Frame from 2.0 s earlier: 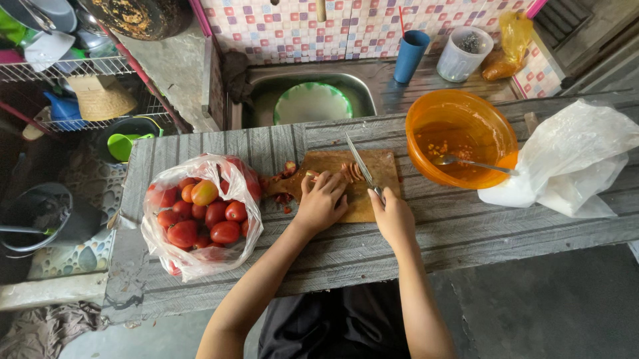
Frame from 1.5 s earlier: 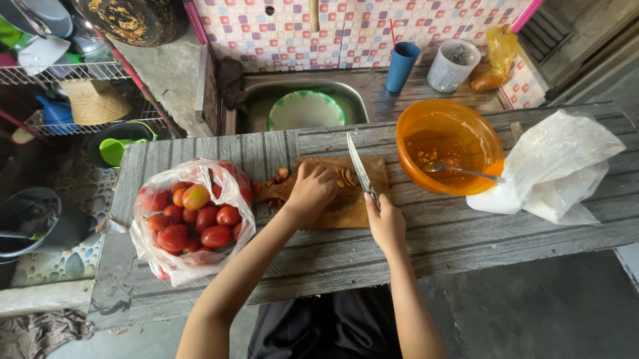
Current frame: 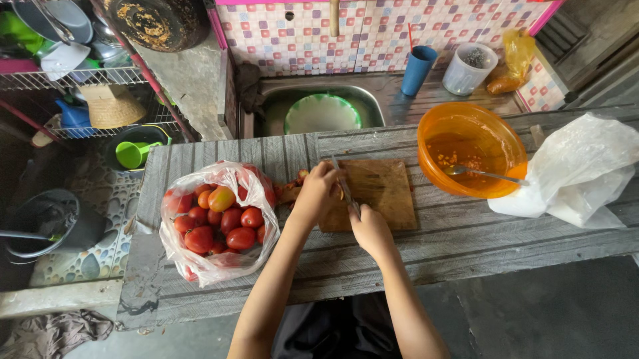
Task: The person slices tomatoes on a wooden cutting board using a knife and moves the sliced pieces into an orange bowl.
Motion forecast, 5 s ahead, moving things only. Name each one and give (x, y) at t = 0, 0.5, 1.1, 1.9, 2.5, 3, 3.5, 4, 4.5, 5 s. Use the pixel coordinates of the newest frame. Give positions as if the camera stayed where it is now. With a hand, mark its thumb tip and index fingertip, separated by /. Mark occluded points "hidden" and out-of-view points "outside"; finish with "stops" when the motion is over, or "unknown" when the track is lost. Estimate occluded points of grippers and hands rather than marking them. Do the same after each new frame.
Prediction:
kitchen knife with white handle: (347, 194) (387, 188) (372, 195) (367, 189) (370, 195) (369, 198) (368, 188) (370, 197) (363, 186) (373, 193)
bunch of thin tomato slices: (339, 188) (355, 188) hidden hidden hidden hidden hidden hidden hidden hidden
left hand: (335, 186)/(344, 172) (355, 188)/(356, 183) stops
right hand: (352, 209)/(356, 223) (388, 212)/(390, 218) (375, 226)/(376, 197) (370, 219)/(371, 191) (375, 226)/(375, 197) (374, 231)/(374, 204) (372, 220)/(372, 192) (374, 232)/(375, 203) (366, 217)/(365, 188) (376, 227)/(379, 197)

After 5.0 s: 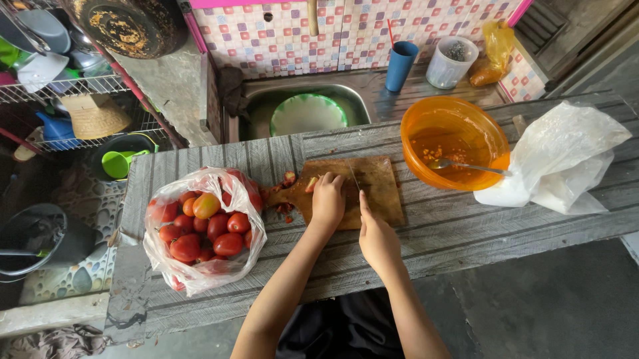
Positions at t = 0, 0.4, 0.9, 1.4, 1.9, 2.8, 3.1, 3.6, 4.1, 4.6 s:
right hand: (363, 225)/(365, 195) (362, 231)/(362, 201) (353, 211)/(352, 182) (363, 217)/(372, 207) (361, 218)/(369, 225) (364, 215)/(372, 222) (365, 212)/(374, 222) (355, 206)/(364, 213) (368, 219)/(377, 228) (362, 212)/(373, 220)

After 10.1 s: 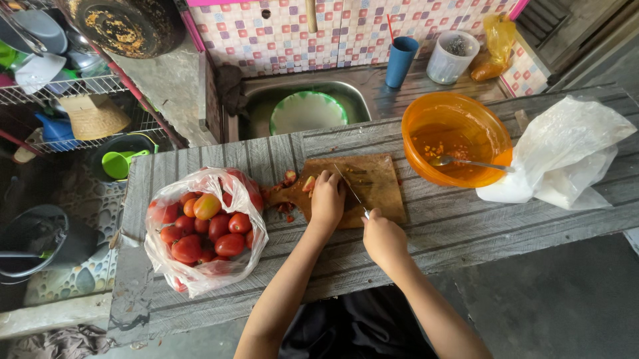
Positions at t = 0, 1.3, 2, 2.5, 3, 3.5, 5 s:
kitchen knife with white handle: (356, 197) (380, 201) (393, 196) (379, 204) (370, 198) (385, 192) (361, 204)
left hand: (341, 184)/(341, 177) (354, 191)/(365, 179) (342, 188)/(347, 171) (327, 181)/(331, 165) (324, 180)/(326, 164) (335, 188)/(336, 174) (345, 183)/(347, 175)
right hand: (364, 218)/(375, 223) (391, 217)/(397, 201) (410, 213)/(414, 199) (400, 223)/(401, 211) (392, 217)/(393, 206) (400, 214)/(399, 223) (371, 218)/(371, 236)

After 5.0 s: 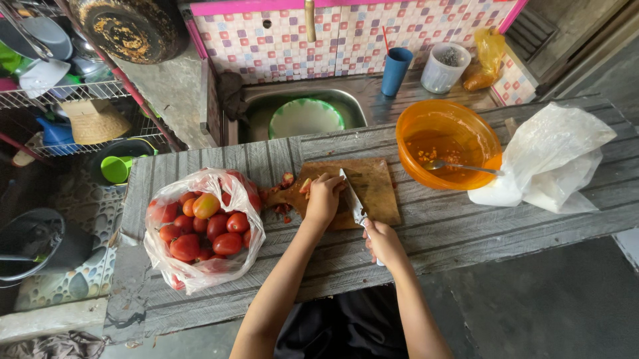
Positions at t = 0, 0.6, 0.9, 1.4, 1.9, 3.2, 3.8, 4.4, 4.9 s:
kitchen knife with white handle: (356, 206) (415, 175) (466, 161) (474, 164) (410, 168) (364, 194) (356, 195) (351, 187) (352, 194)
bunch of thin tomato slices: (343, 186) (407, 153) hidden hidden hidden hidden hidden hidden hidden
bunch of tomato wedges: (306, 187) (306, 187) (306, 187) (306, 187) (306, 187) (322, 177) (337, 184) stops
left hand: (341, 186)/(343, 178) (403, 148)/(408, 141) (439, 161)/(454, 129) (446, 162)/(449, 136) (389, 174)/(394, 151) (335, 183)/(336, 177) (338, 189)/(340, 181) stops
right hand: (366, 220)/(367, 238) (425, 190)/(419, 208) (471, 180)/(461, 199) (479, 182)/(467, 200) (417, 189)/(411, 205) (371, 215)/(375, 218) (362, 222)/(359, 198) (356, 215)/(354, 190) (361, 229)/(358, 200)

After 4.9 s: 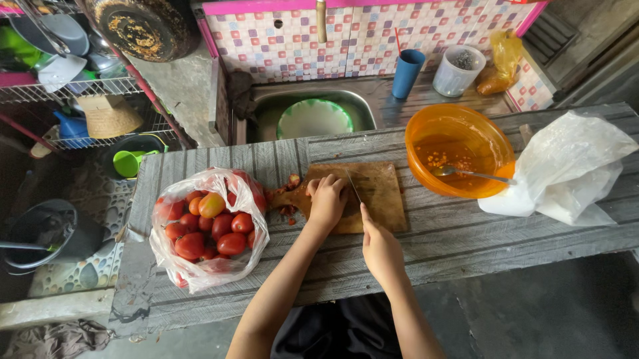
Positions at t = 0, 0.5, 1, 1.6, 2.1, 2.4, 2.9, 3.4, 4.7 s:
kitchen knife with white handle: (358, 197) (353, 187) (358, 200) (353, 185) (354, 199) (350, 193) (350, 186) (352, 202) (372, 195)
left hand: (345, 191)/(345, 184) (346, 192)/(346, 185) (344, 192)/(345, 184) (344, 193)/(342, 185) (344, 194)/(342, 186) (341, 194)/(343, 185) (333, 197)/(344, 190) (335, 199)/(339, 199) (348, 187)/(341, 181)
right hand: (366, 233)/(364, 204) (359, 216)/(357, 190) (364, 234)/(364, 205) (357, 212)/(355, 186) (363, 233)/(360, 205) (358, 226)/(355, 198) (357, 219)/(358, 191) (361, 234)/(357, 206) (379, 220)/(378, 197)

